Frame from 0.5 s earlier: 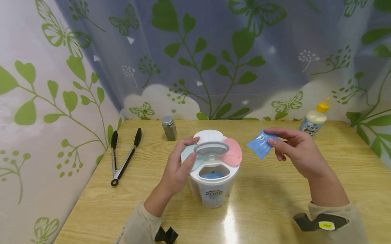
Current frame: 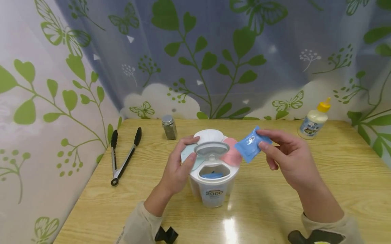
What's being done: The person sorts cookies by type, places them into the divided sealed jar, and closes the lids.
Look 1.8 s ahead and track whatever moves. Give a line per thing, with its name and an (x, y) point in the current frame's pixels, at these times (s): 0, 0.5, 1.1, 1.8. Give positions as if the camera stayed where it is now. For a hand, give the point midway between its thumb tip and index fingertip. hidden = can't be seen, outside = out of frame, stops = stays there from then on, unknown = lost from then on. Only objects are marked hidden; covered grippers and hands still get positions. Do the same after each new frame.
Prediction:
blue cookie packet: (252, 145) (230, 153) (217, 173) hidden
grey flip lid of the divided jar: (211, 148) (211, 148) (211, 148) (213, 169)
right hand: (258, 139) (238, 150) (230, 157) (226, 152)

